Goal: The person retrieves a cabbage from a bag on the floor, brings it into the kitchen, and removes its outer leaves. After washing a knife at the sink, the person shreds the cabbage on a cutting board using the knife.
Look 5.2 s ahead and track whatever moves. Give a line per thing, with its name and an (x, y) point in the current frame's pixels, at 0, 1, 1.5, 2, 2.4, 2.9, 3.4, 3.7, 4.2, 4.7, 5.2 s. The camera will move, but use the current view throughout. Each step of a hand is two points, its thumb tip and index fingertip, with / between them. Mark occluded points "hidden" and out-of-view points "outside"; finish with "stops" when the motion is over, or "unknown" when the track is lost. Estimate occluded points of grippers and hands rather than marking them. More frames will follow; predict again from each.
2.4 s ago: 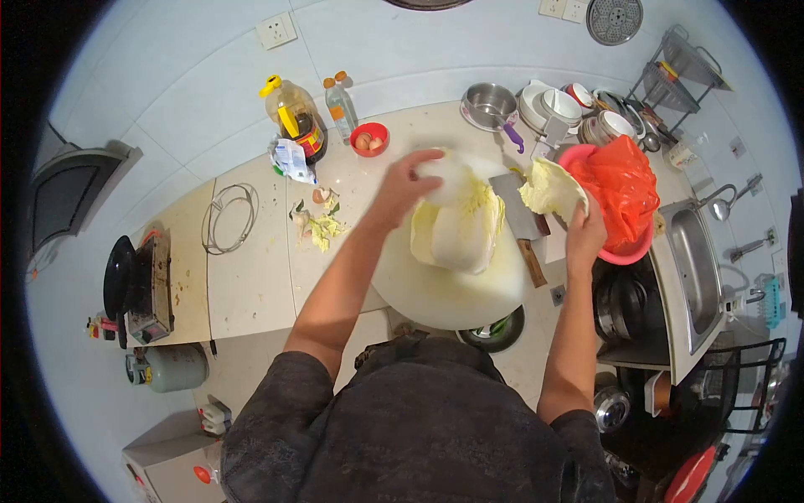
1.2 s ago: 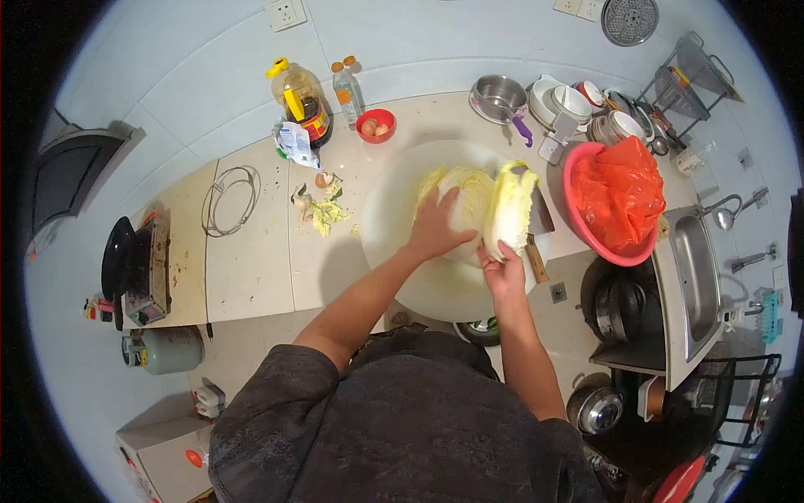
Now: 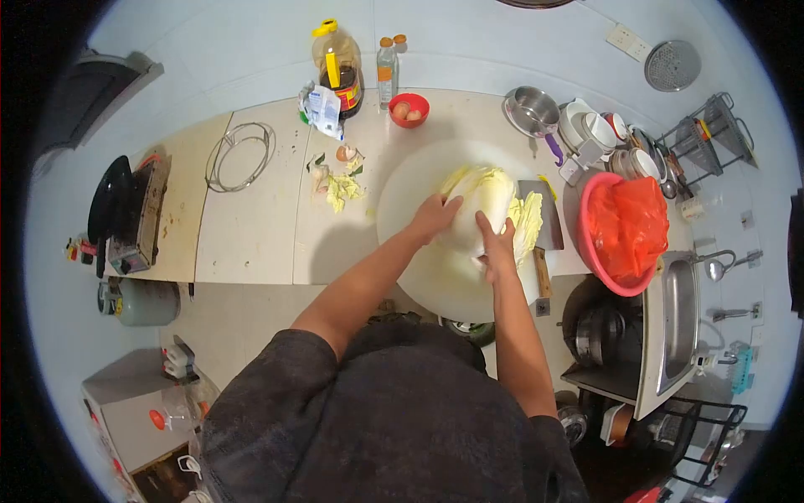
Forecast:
napa cabbage head: (479, 207) (541, 209) (541, 220) (549, 235) (546, 228) (516, 212) (496, 207) (478, 211) (461, 203) (531, 174) (505, 188)
loose cabbage leaf: hidden (450, 200) (450, 200) (470, 190) (457, 198) (457, 198) hidden hidden hidden hidden hidden
left hand: (464, 200)/(449, 197) (529, 201)/(509, 178) (515, 200)/(513, 205) (465, 180)/(474, 190) (499, 201)/(496, 197) (495, 186)/(518, 197) (471, 187)/(495, 192) (458, 192)/(481, 196) (433, 183)/(464, 185) (483, 151)/(500, 160) (479, 169)/(502, 174)
right hand: (478, 215)/(503, 219) (557, 239)/(546, 219) (571, 246)/(549, 222) (577, 261)/(557, 235) (574, 253)/(555, 228) (544, 228)/(541, 212) (510, 249)/(537, 213) (553, 239)/(565, 217) (508, 252)/(498, 254) (534, 228)/(560, 194) (523, 230)/(539, 208)

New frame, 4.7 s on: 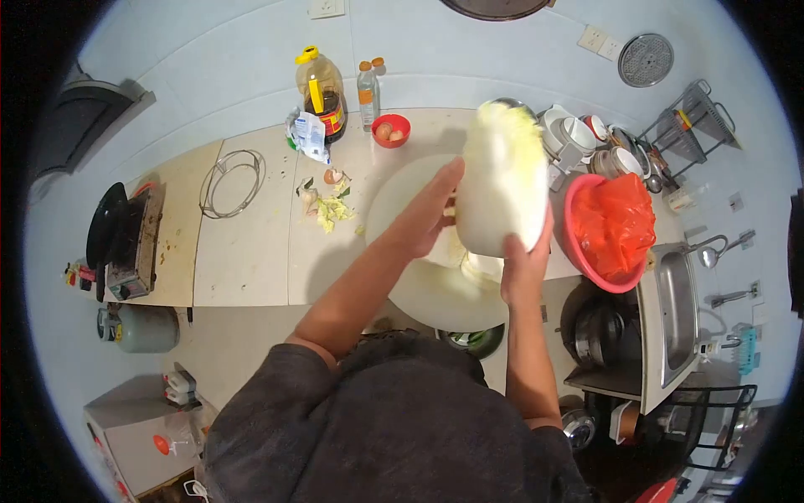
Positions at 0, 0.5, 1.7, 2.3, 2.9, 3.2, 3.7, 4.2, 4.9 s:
napa cabbage head: (502, 180) (481, 196) (444, 229) (430, 214) (481, 184) (469, 205) (451, 223) (423, 225) (505, 179)
left hand: (455, 163)/(475, 170) (455, 180)/(479, 184) (426, 216)/(444, 220) (407, 200)/(431, 200) (445, 169)/(471, 170) (451, 188)/(469, 191) (442, 208)/(453, 209) (403, 204)/(429, 206) (443, 156)/(463, 164)
right hand: (509, 231)/(534, 197) (502, 234)/(516, 213) (522, 232)/(536, 214) (506, 254)/(507, 251) (528, 222)/(513, 201) (490, 239)/(512, 211) (519, 242)/(526, 221) (505, 251)/(500, 247) (542, 216)/(528, 190)

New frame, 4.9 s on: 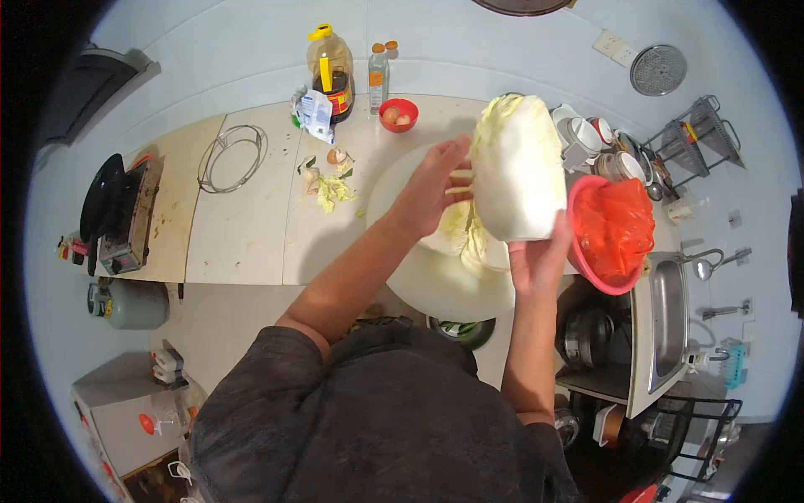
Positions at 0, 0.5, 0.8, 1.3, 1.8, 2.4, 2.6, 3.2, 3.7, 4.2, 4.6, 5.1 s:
napa cabbage head: (518, 170) (485, 190) (489, 204) (479, 206) (466, 213) (465, 215) (467, 220) (459, 220) (422, 236) (431, 252) (440, 259) (444, 260)
left hand: (458, 141)/(475, 152) (460, 163)/(486, 170) (482, 196)/(483, 179) (472, 191)/(475, 186) (464, 198)/(464, 193) (464, 210)/(450, 198) (466, 221)/(449, 198) (454, 241)/(437, 195) (424, 253)/(404, 201) (429, 275)/(415, 219) (438, 284)/(425, 226) (441, 284)/(431, 225)
right hand: (552, 209)/(539, 183) (531, 205)/(516, 202) (507, 204)/(512, 195) (499, 216)/(523, 190) (484, 244)/(508, 206) (491, 252)/(511, 211) (493, 254)/(512, 214) (484, 244)/(495, 211) (449, 260)/(454, 233) (459, 278)/(467, 250) (466, 280)/(470, 253) (472, 269)/(472, 246)

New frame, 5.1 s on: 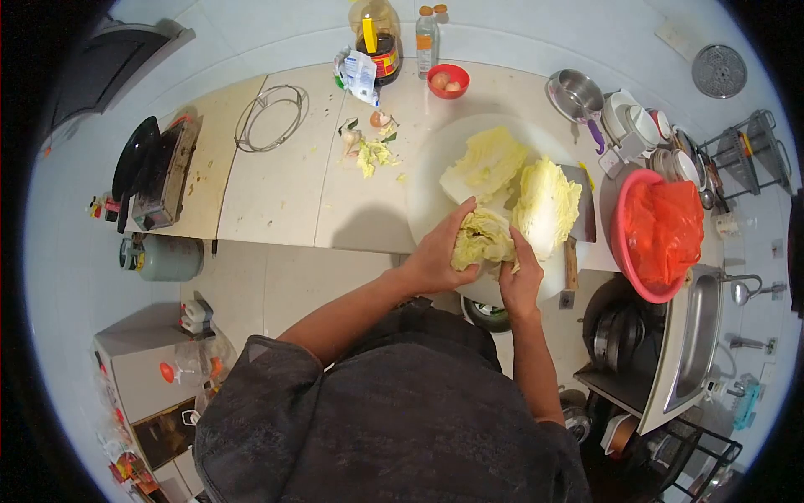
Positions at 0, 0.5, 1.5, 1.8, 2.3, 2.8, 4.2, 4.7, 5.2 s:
napa cabbage head: (482, 240) (485, 235) (416, 217) (431, 199) (422, 141) (491, 83) (527, 119) stops
loose cabbage leaf: hidden (523, 235) (575, 262) (558, 205) hidden hidden hidden hidden hidden
left hand: (476, 266)/(471, 201) (474, 260)/(470, 195) (391, 201)/(403, 196) (416, 185)/(417, 166) (406, 113)/(407, 105) (500, 79)/(494, 59) (519, 127)/(516, 101) (525, 214)/(520, 199) (508, 200)/(500, 181)
right hand: (511, 254)/(515, 229) (527, 245)/(535, 225) (590, 258)/(600, 249) (561, 210)/(583, 198) (563, 234)/(594, 222) (561, 278)/(589, 269) (540, 240)/(554, 236) (538, 239)/(557, 229) (527, 237)/(539, 228)

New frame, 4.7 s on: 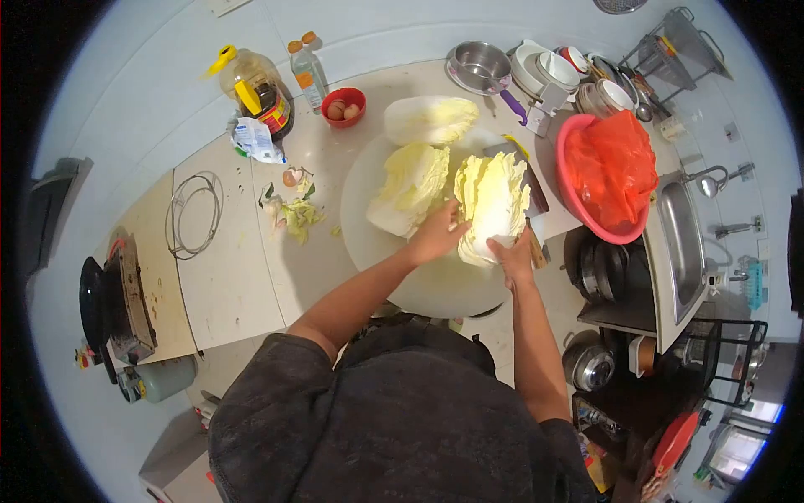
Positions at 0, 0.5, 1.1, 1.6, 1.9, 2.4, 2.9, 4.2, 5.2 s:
stack of cabbage leaves: (491, 207) (483, 208) (508, 209) (478, 194) (444, 202) (443, 198) (456, 238) (441, 230) (449, 236)
left hand: (468, 222)/(458, 206) (446, 214)/(432, 196) (417, 215)/(410, 205) (427, 231)/(405, 215) (420, 212)/(415, 211) (437, 217)/(430, 203) (443, 262)/(436, 219) (420, 223)/(444, 212) (459, 235)/(445, 194)
right hand: (490, 239)/(505, 220) (479, 241)/(488, 224) (499, 239)/(498, 225) (475, 231)/(474, 212) (442, 235)/(442, 220) (443, 225)/(445, 212) (443, 270)/(450, 240) (466, 235)/(472, 212) (485, 220)/(495, 209)

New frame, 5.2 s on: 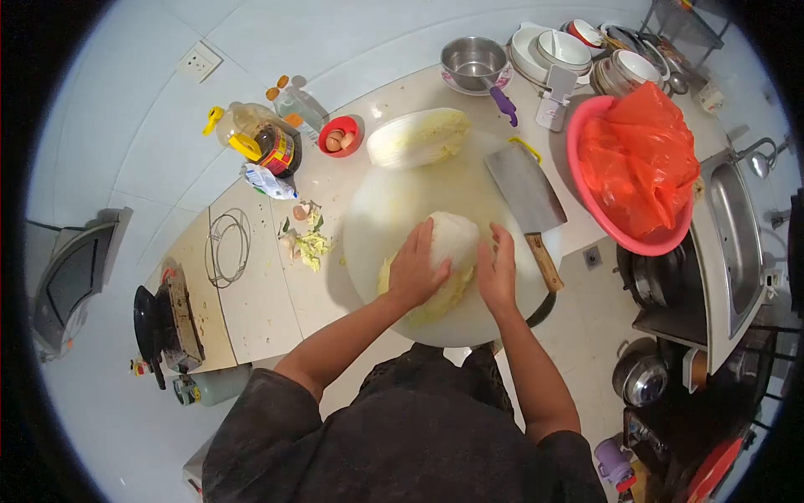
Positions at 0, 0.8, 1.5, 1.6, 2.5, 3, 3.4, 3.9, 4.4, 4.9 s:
stack of cabbage leaves: (432, 267) (421, 268) (426, 279) (427, 279) (426, 281) (425, 280) (422, 283) stops
cleaver with wooden handle: (528, 201) (528, 201) (528, 201) (527, 196) (462, 225) (453, 219) (455, 219) (457, 224) stops
left hand: (448, 263)/(427, 220) (456, 278)/(432, 229) (451, 255)/(443, 233) (451, 256)/(444, 235) (456, 261)/(453, 238) (456, 260)/(456, 234) (455, 262)/(455, 234) (455, 261)/(455, 233) (454, 263)/(453, 233) (448, 267)/(450, 236)
right hand: (475, 245)/(490, 229) (460, 240)/(463, 230) (502, 243)/(508, 232) (526, 253)/(537, 235) (506, 265)/(512, 254) (503, 252)/(508, 242) (501, 252)/(505, 243) (498, 256)/(505, 247) (498, 258)/(505, 252) (494, 263)/(502, 254)

